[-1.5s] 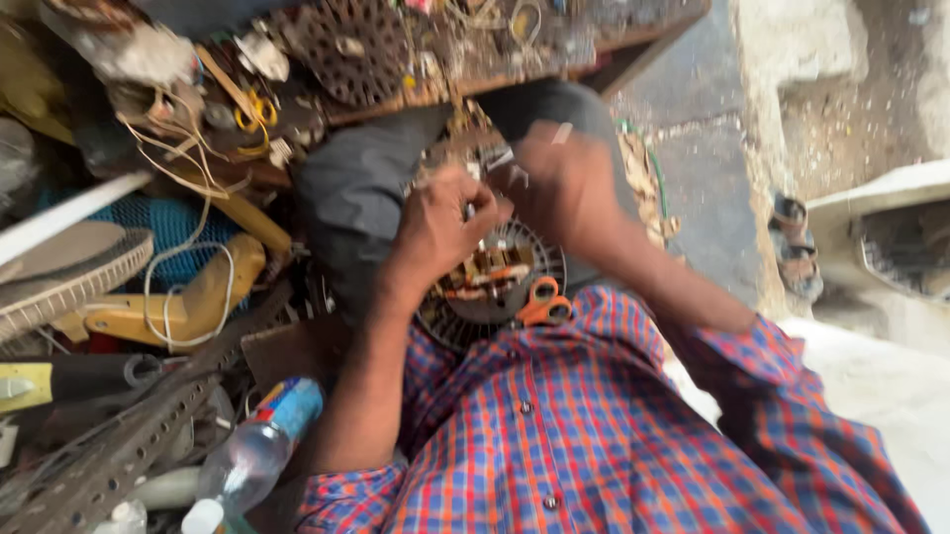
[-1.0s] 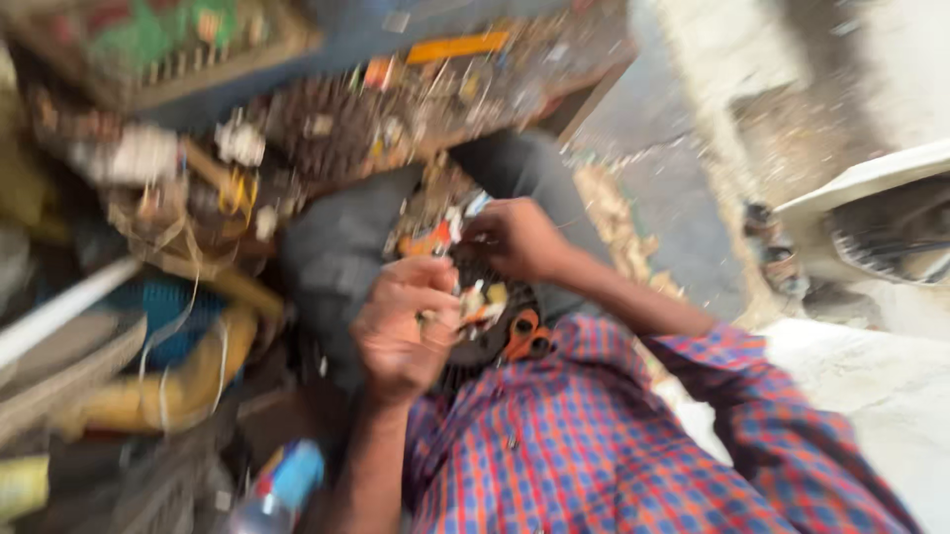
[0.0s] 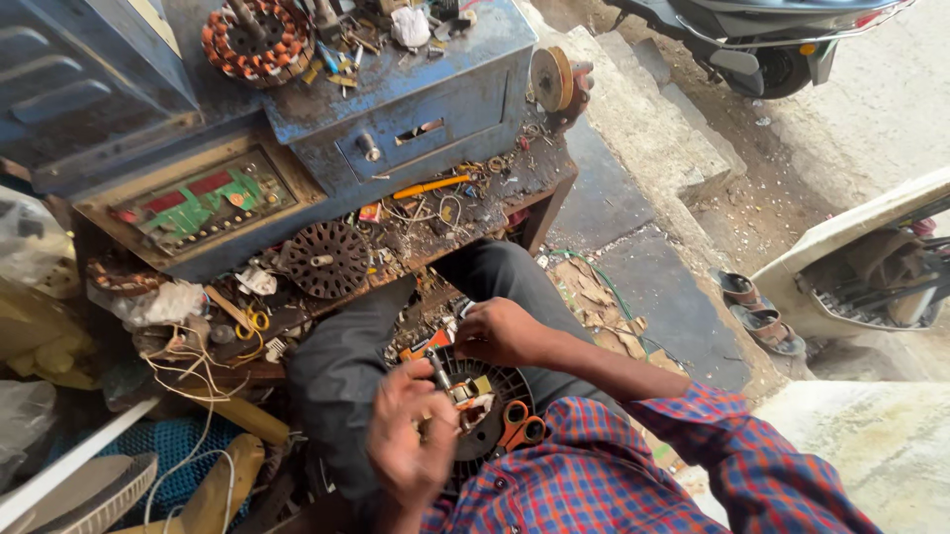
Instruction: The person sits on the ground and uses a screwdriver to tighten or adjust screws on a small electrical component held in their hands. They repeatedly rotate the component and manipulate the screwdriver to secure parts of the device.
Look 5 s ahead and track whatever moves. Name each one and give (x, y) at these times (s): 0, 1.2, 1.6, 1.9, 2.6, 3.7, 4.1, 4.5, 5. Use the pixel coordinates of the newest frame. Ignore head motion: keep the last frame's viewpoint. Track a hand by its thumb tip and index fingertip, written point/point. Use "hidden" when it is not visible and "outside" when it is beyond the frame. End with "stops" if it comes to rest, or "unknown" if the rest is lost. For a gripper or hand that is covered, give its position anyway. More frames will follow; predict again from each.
left hand: (444, 407)/(443, 401) (458, 361)/(443, 357) (461, 422)/(458, 415) (458, 393)/(452, 388) (440, 362)/(435, 360) (457, 424)/(456, 413) (449, 370)/(449, 364) (450, 389)/(444, 384) (462, 425)/(461, 415)
right hand: (460, 354)/(463, 350) (459, 364)/(444, 360) (509, 367)/(505, 361) (454, 326)/(458, 318) (447, 330)/(453, 319) (488, 372)/(486, 364) (485, 432)/(480, 426) (460, 333)/(462, 328) (492, 367)/(488, 359)

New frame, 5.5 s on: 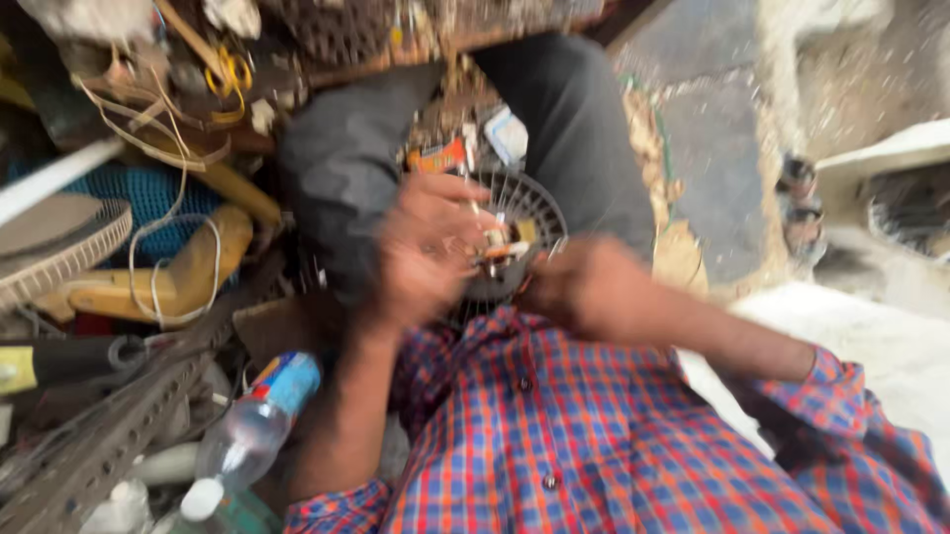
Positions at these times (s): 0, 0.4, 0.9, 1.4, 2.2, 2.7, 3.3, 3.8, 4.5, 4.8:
fan motor stator with copper coils and shaft: (496, 242) (488, 245) (495, 243) (475, 240) (492, 242) (472, 241) (479, 243) (496, 243) stops
left hand: (481, 230)/(481, 218) (504, 182)/(491, 178) (488, 271)/(497, 254) (472, 202)/(472, 193) (463, 214)/(463, 196) (493, 212)/(494, 206) (496, 201)/(482, 191) (464, 202)/(464, 191) (491, 273)/(492, 256) (508, 189)/(479, 180)
right hand: (536, 312)/(520, 299) (507, 154)/(515, 151) (533, 232)/(530, 221) (507, 274)/(513, 270) (533, 304)/(526, 293) (501, 247)/(495, 234) (493, 178)/(517, 173) (500, 147)/(511, 139) (519, 217)/(518, 213) (499, 141)/(503, 138)

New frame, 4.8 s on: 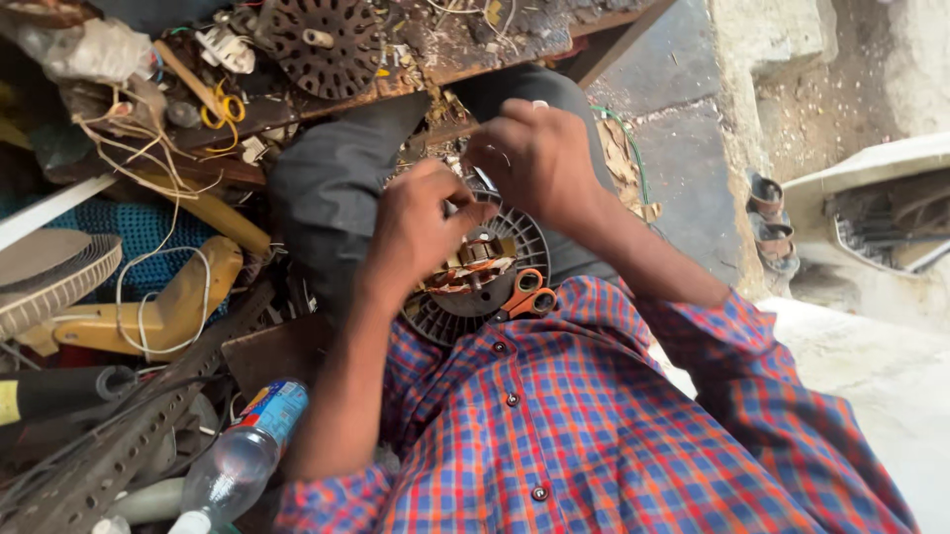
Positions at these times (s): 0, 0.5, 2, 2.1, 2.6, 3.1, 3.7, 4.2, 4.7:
fan motor stator with copper coils and shaft: (473, 261) (478, 247) (470, 261) (449, 261) (479, 261) (480, 243) (485, 241) (480, 254) (480, 248)
left hand: (488, 211)/(461, 203) (475, 266)/(474, 265) (489, 199)/(463, 195) (480, 230)/(480, 223) (477, 200)/(460, 199) (476, 274)/(476, 270) (477, 270)/(476, 273) (480, 265)/(478, 240) (491, 262)/(494, 252)
right hand: (478, 166)/(482, 164) (494, 199)/(505, 188) (486, 174)/(486, 171) (500, 268)/(498, 259) (491, 179)/(494, 172) (501, 203)/(503, 193) (510, 206)/(513, 200) (584, 225)/(593, 210) (624, 194)/(635, 188)

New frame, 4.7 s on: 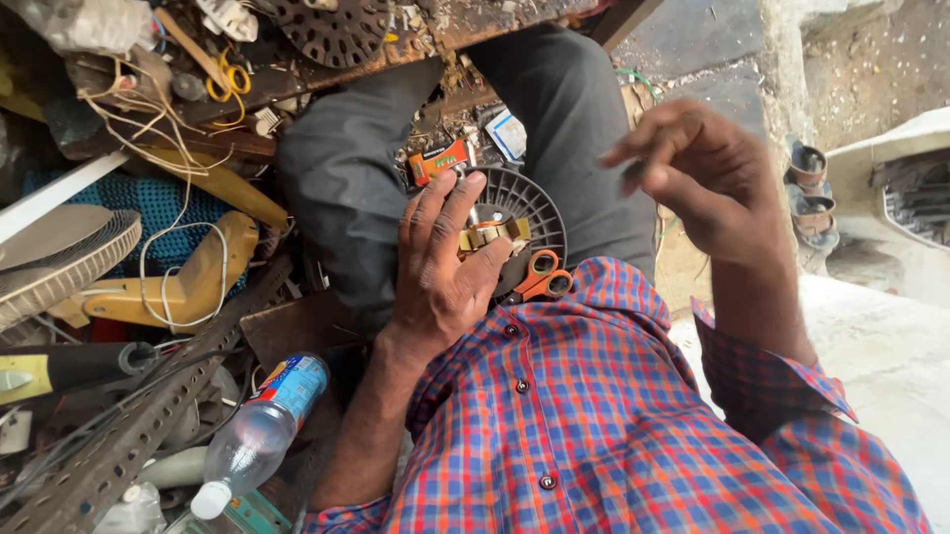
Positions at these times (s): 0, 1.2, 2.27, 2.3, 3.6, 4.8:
fan motor stator with copper coils and shaft: (488, 236) (492, 239) (465, 237) (463, 235) (464, 250) (458, 236)
left hand: (500, 250)/(503, 240) (503, 262)/(503, 248) (484, 248)/(440, 193) (484, 246)/(441, 194) (448, 200)/(448, 193) (466, 208)/(466, 198)
right hand: (642, 182)/(655, 174) (526, 208)/(534, 200) (499, 236)/(508, 219) (498, 236)/(506, 218) (530, 285)/(521, 278) (504, 259)/(497, 255)

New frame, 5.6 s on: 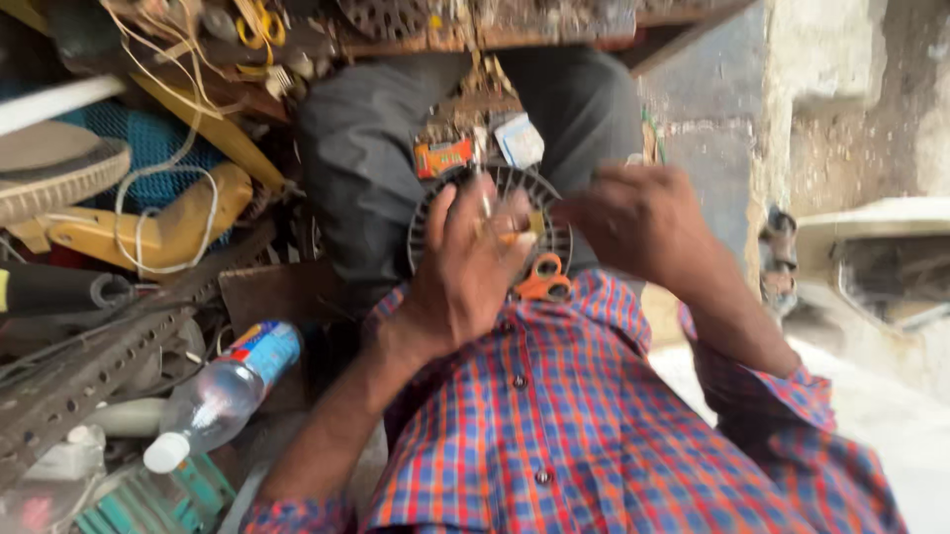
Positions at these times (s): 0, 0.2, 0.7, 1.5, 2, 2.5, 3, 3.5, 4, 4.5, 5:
left hand: (492, 255)/(503, 231) (471, 173)/(471, 165) (501, 260)/(502, 248) (523, 172)/(497, 163) (494, 208)/(489, 200) (484, 249)/(486, 232) (504, 244)/(509, 239) (497, 198)/(501, 187) (497, 243)/(493, 239) (492, 252)/(501, 240) (498, 184)/(501, 173)
right hand: (558, 228)/(558, 219) (515, 146)/(519, 136) (535, 191)/(543, 182) (519, 145)/(526, 143) (528, 152)/(535, 141) (541, 180)/(549, 173) (562, 276)/(566, 268) (521, 282)/(523, 273) (523, 204)/(520, 199) (565, 235)/(559, 226) (526, 281)/(530, 273)

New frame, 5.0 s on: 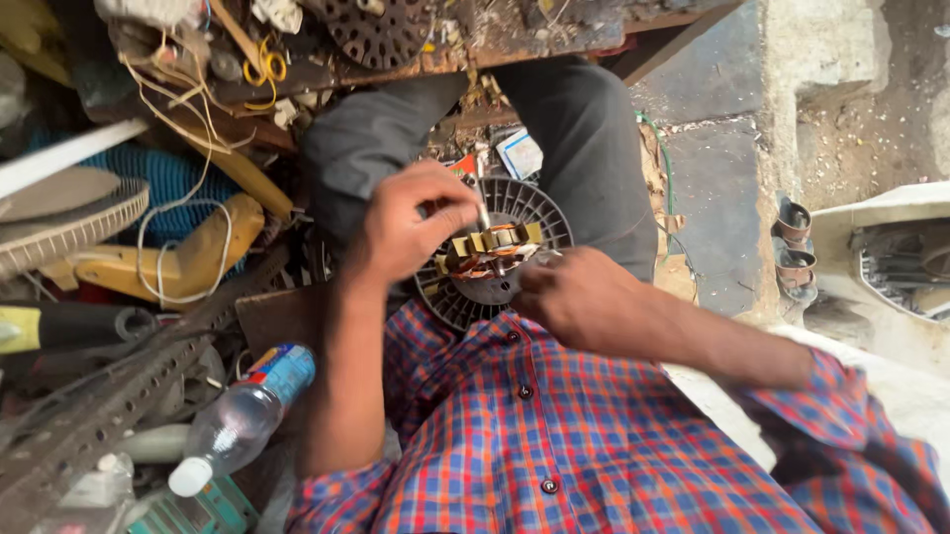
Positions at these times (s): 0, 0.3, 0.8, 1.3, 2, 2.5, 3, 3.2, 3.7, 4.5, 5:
left hand: (484, 206)/(487, 195) (488, 250)/(487, 241) (495, 273)/(495, 255) (503, 204)/(501, 170) (604, 324)/(600, 329) (580, 381)/(589, 365) (470, 203)/(461, 186) (511, 258)/(516, 247) (510, 190)/(492, 189) (502, 186)/(486, 184) (485, 249)/(478, 238)
right hand: (521, 296)/(524, 288) (522, 185)/(524, 176) (553, 240)/(544, 224) (541, 169)/(549, 153) (754, 167)/(757, 151) (568, 236)/(553, 249) (551, 159)/(557, 158) (630, 263)/(630, 258) (483, 156)/(487, 140) (495, 148)/(502, 147) (510, 179)/(513, 169)

